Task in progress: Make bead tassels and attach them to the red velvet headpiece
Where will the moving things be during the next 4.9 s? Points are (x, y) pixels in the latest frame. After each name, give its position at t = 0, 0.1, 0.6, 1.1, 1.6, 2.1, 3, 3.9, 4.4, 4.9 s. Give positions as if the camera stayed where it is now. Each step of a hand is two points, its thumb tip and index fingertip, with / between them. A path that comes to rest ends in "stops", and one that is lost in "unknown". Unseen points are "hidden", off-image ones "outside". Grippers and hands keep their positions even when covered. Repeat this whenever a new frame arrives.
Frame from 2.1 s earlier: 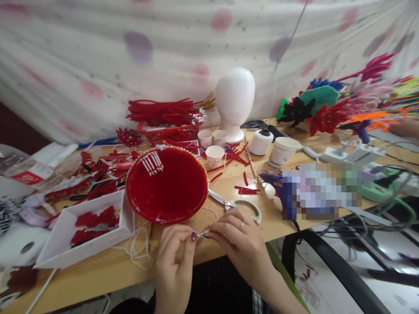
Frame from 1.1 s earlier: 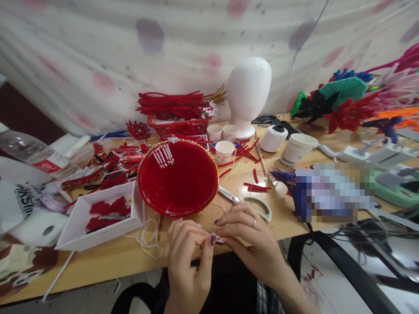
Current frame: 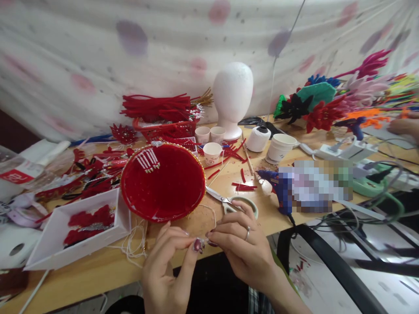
white bead tassel strip: (203, 242) (202, 242) (206, 238) (206, 235) (210, 235) (208, 236) (209, 239) (212, 238) (201, 238) (203, 232)
left hand: (192, 243)/(196, 250) (192, 241)/(194, 250) (193, 238)/(196, 244) (194, 237)/(197, 239) (204, 229)/(209, 238) (204, 227)/(209, 242) (202, 239)/(208, 250) (203, 236)/(204, 239) (191, 233)/(194, 237) (195, 233)/(197, 231)
right hand: (220, 233)/(208, 241) (220, 232)/(208, 242) (225, 229)/(218, 237) (221, 231)/(215, 236) (219, 230)/(217, 241) (213, 230)/(221, 245) (211, 230)/(218, 252) (219, 223)/(222, 249) (209, 225)/(212, 248) (210, 226)/(211, 241)

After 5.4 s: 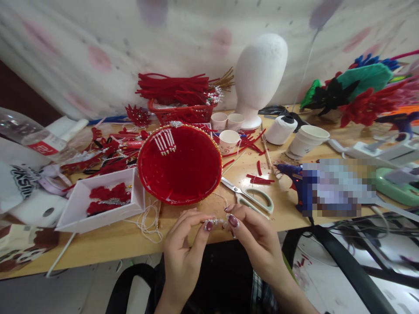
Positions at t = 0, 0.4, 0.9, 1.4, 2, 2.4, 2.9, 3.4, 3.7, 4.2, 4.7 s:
white bead tassel strip: (220, 222) (221, 225) (218, 225) (215, 225) (222, 229) (229, 225) (230, 218) (226, 217) (220, 207) (224, 230) (219, 243)
left hand: (207, 221)/(213, 221) (208, 227)/(215, 225) (205, 227)/(213, 226) (203, 224)/(208, 223) (207, 230)/(218, 231) (215, 226)/(224, 228) (217, 215)/(221, 217) (211, 213)/(216, 216) (205, 204)/(210, 206) (201, 219)/(209, 215) (196, 231)/(212, 234)
right hand: (230, 217)/(235, 236) (231, 216)/(233, 234) (230, 217)/(232, 235) (226, 220)/(229, 237) (233, 222)/(237, 241) (238, 225)/(240, 244) (244, 214)/(245, 232) (242, 210)/(241, 231) (245, 204)/(240, 219) (244, 219)/(245, 239) (245, 235)/(246, 260)

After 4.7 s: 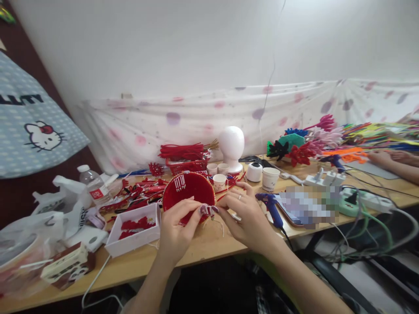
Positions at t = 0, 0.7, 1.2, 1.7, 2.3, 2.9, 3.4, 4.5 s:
white bead tassel strip: (209, 211) (206, 203) (206, 204) (198, 183) stops
left hand: (200, 207)/(206, 209) (200, 198)/(207, 196) (203, 196)/(205, 195) (194, 178)/(199, 177) (199, 176)/(200, 182) (198, 178)/(199, 183) (193, 177)/(196, 181) (197, 174)/(198, 183)
right hand: (218, 206)/(219, 215) (211, 198)/(211, 203) (214, 198)/(211, 196) (208, 181)/(203, 182) (204, 179)/(201, 180) (203, 179)/(203, 181) (205, 183)/(204, 176) (205, 180)/(200, 179)

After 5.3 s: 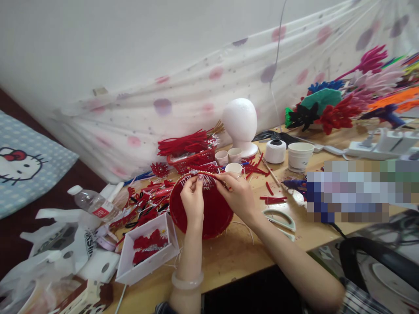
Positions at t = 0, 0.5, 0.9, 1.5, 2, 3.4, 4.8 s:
red velvet headpiece with gold bead trim: (203, 205) (203, 205) (203, 204) (202, 206) (199, 207) (187, 206) (190, 219)
white bead tassel strip: (206, 181) (206, 180) (207, 180) (207, 182) (199, 190) (188, 201) (187, 212)
left hand: (201, 177)/(201, 177) (199, 175)/(200, 176) (198, 175)/(199, 176) (201, 176)/(199, 178) (192, 187)/(191, 188) (178, 193)/(181, 192) (181, 208)/(183, 210)
right hand: (217, 180)/(212, 179) (218, 180)/(212, 179) (219, 180)/(213, 180) (218, 181)/(212, 183) (212, 189)/(204, 191) (209, 194)/(196, 194) (203, 205)/(188, 206)

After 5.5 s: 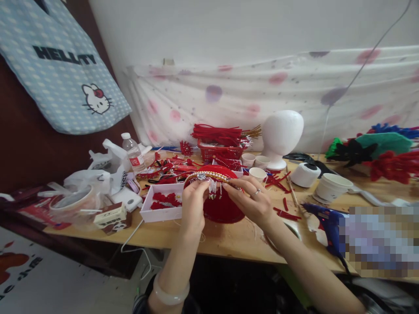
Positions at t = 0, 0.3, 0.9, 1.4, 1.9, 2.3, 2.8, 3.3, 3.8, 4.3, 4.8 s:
red velvet headpiece with gold bead trim: (216, 194) (216, 195) (215, 195) (217, 196) (214, 196) (213, 196) (212, 195) (215, 191) (226, 179) stops
white bead tassel strip: (214, 188) (211, 190) (211, 196) (214, 197) (209, 199) (206, 199) (210, 199) (209, 197) (226, 200) (225, 213) (220, 209)
left hand: (212, 180)/(212, 180) (212, 181)/(213, 180) (208, 182)/(209, 185) (215, 189)/(213, 187) (210, 195)/(210, 191) (206, 193)/(207, 191) (204, 192)/(204, 195) (200, 193)/(203, 192) (196, 197)/(203, 211) (217, 201)/(218, 202) (212, 201)/(215, 200)
right hand: (231, 189)/(221, 186) (229, 190)/(223, 189) (227, 192)/(226, 191) (230, 195)/(222, 194) (227, 198)/(221, 196) (226, 196)/(219, 194) (227, 196)/(220, 192) (233, 186)/(230, 176) (236, 195)/(232, 200) (238, 208)/(231, 213) (237, 209)/(235, 211)

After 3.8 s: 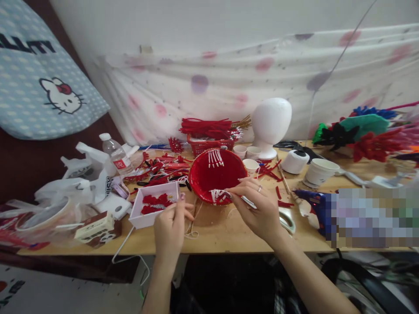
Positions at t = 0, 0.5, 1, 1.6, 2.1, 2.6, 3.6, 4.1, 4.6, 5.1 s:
red velvet headpiece with gold bead trim: (218, 176) (218, 176) (218, 176) (218, 176) (214, 186) (213, 188) stops
white bead tassel strip: (220, 197) (219, 212) (214, 208) (216, 188) (220, 187) (218, 180) (218, 183) stops
left hand: (188, 197)/(197, 211) (209, 201)/(211, 201) (204, 200)/(209, 198) (215, 178)/(212, 178) (220, 173)/(216, 176) (216, 169)/(211, 170) (219, 171)/(209, 174) (218, 173)/(207, 175) (217, 175)/(207, 175) (215, 177)/(209, 173)
right hand: (230, 191)/(226, 197) (232, 206)/(226, 211) (231, 206)/(229, 209) (239, 170)/(241, 154) (237, 182)/(227, 160) (236, 184)/(229, 161) (236, 186)/(231, 167) stops

